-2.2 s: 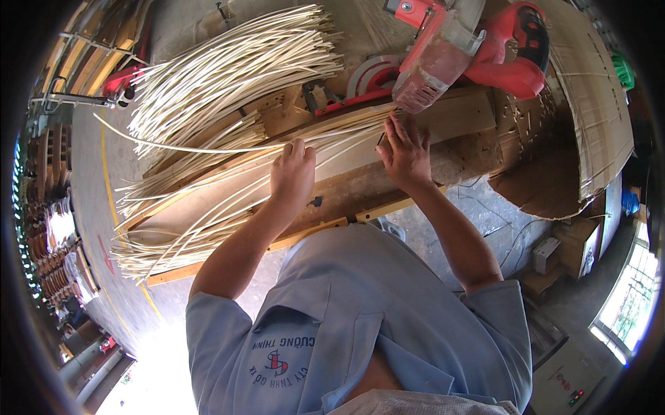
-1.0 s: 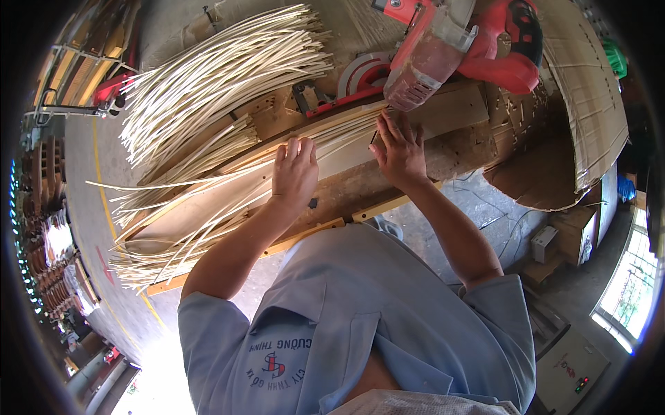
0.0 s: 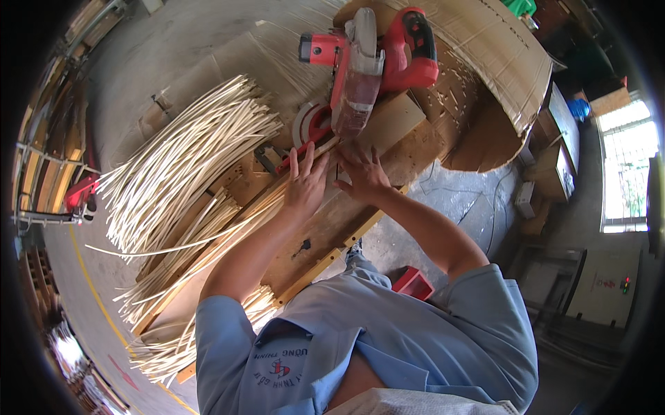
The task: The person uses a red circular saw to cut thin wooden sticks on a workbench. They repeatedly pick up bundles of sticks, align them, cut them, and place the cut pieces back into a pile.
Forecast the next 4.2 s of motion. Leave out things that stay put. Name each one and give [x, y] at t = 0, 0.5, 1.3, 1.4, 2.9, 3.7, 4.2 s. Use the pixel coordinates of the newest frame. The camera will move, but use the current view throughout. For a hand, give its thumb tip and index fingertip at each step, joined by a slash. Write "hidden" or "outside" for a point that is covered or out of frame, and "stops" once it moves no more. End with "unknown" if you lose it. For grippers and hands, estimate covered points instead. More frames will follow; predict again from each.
red circular saw: [368, 64] [368, 64] [368, 64] [368, 64] [386, 67] [363, 92] [363, 101]
bundle of thin wooden sticks: [260, 216] [254, 220] [252, 223] [252, 224] [255, 209] [242, 220] [242, 222]
right hand: [335, 183]/[336, 150] [333, 188]/[335, 155] [333, 189]/[334, 155] [333, 190]/[334, 156] [396, 20]/[391, 21] [390, 73]/[407, 79] [385, 94]/[405, 101]

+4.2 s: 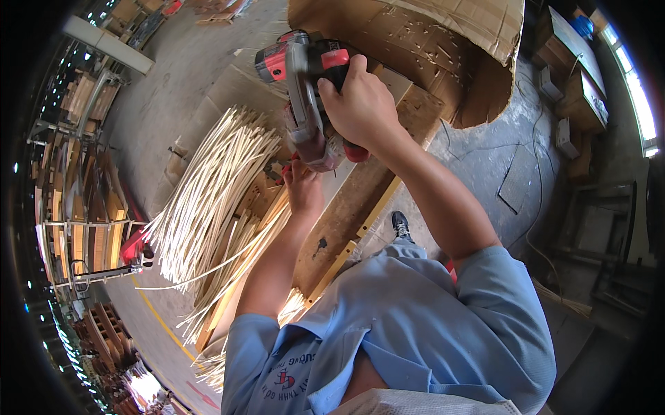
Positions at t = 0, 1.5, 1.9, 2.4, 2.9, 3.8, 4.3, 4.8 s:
red circular saw: [314, 95] [315, 100] [315, 100] [316, 100] [317, 101] [300, 70] [313, 62] [313, 62]
bundle of thin wooden sticks: [262, 234] [262, 239] [262, 238] [261, 238] [260, 239] [260, 240] [259, 250] [267, 269]
left hand: [314, 179]/[322, 161] [318, 177]/[323, 161] [320, 175]/[322, 160] [321, 173]/[321, 156] [323, 174]/[323, 158] [319, 173]/[324, 158] [313, 179]/[311, 170] [313, 269]/[307, 265]
right hand: [322, 82]/[352, 78] [336, 98]/[359, 99] [338, 104]/[361, 102] [340, 111]/[361, 107] [345, 122]/[361, 114] [312, 1]/[331, 9] [324, 178]/[313, 172] [334, 176]/[321, 177]

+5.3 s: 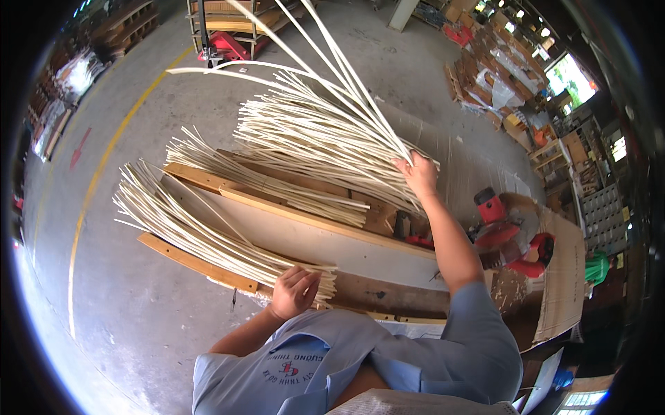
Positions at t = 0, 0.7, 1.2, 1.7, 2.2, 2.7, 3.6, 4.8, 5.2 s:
bundle of thin wooden sticks: [332, 91] [337, 131] hidden hidden hidden hidden hidden hidden hidden
bundle of thin wooden sticks: hidden hidden [223, 240] [229, 228] [232, 229] [235, 226] [253, 198] [236, 214] [277, 226]
left hand: [316, 280]/[318, 276] [308, 286]/[311, 277] [291, 294]/[293, 287] [271, 277]/[270, 270] [270, 282]/[270, 274] [270, 277]/[269, 268] [277, 243]/[279, 240] [255, 284]/[262, 279] [278, 243]/[268, 228]
right hand: [389, 158]/[402, 158] [394, 162]/[408, 150] [263, 263]/[271, 251] [271, 250]/[276, 248] [274, 259]/[277, 251] [276, 242]/[278, 242] [298, 230]/[299, 235] [295, 248]/[297, 243] [357, 262]/[368, 259]

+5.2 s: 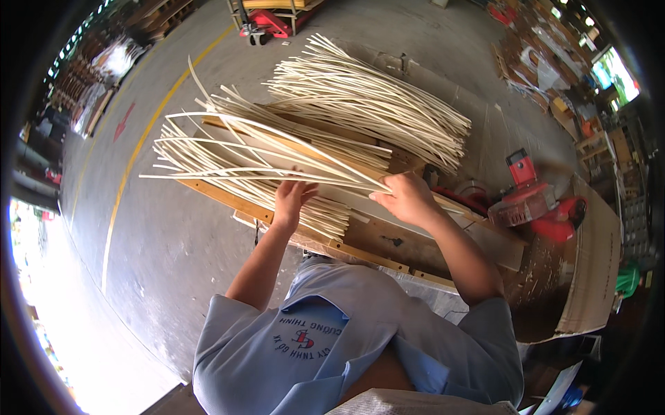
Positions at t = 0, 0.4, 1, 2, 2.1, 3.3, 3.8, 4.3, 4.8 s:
bundle of thin wooden sticks: [296, 154] [371, 124] [469, 111] [360, 129] [360, 130] [378, 195] [389, 187] stops
left hand: [301, 178]/[295, 167] [298, 174]/[284, 168] [343, 173]/[333, 147] [454, 180]/[448, 181] [434, 153]/[432, 163] [372, 201]/[366, 192] [377, 192]/[367, 182] stops
right hand: [371, 196]/[384, 196] [452, 194]/[460, 194] [431, 179]/[432, 202] [398, 200]/[400, 197] [402, 200]/[404, 197] [430, 234]/[450, 217] [426, 239]/[458, 224] [430, 231]/[458, 219] [433, 233]/[458, 221]

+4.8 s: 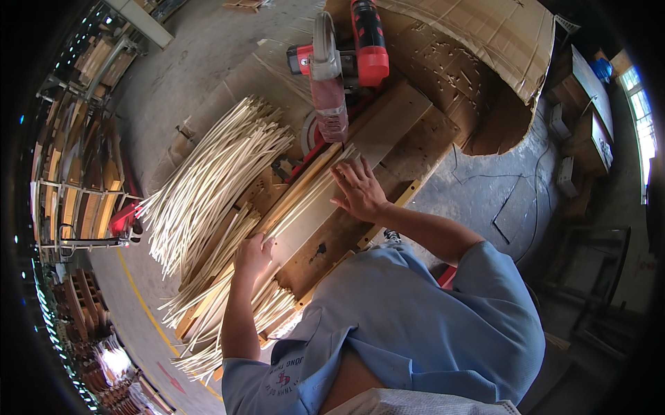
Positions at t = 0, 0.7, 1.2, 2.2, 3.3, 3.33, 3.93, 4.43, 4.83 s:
left hand: [272, 238]/[264, 242] [273, 239]/[264, 244] [273, 239]/[265, 245] [271, 240]/[262, 237] [270, 242]/[262, 244] [270, 243]/[262, 244] [270, 240]/[263, 240] [265, 243]/[254, 246] [260, 242]/[240, 231]

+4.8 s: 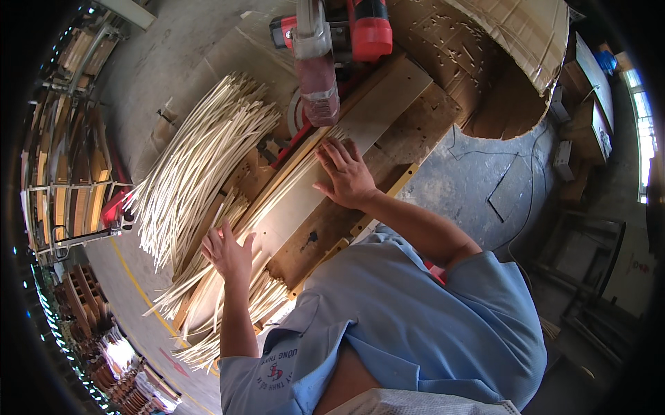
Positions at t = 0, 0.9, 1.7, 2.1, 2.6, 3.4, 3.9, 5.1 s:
left hand: [247, 231]/[226, 222] [312, 172]/[311, 158] [314, 202]/[306, 183] [320, 196]/[310, 177] [317, 190]/[312, 173] [314, 172]/[317, 155] stops
right hand: [316, 186]/[317, 149] [324, 181]/[322, 145] [327, 179]/[322, 148] [326, 178]/[322, 145] [327, 180]/[323, 147] [326, 179]/[324, 148] [340, 137]/[350, 143] [343, 138]/[344, 134]

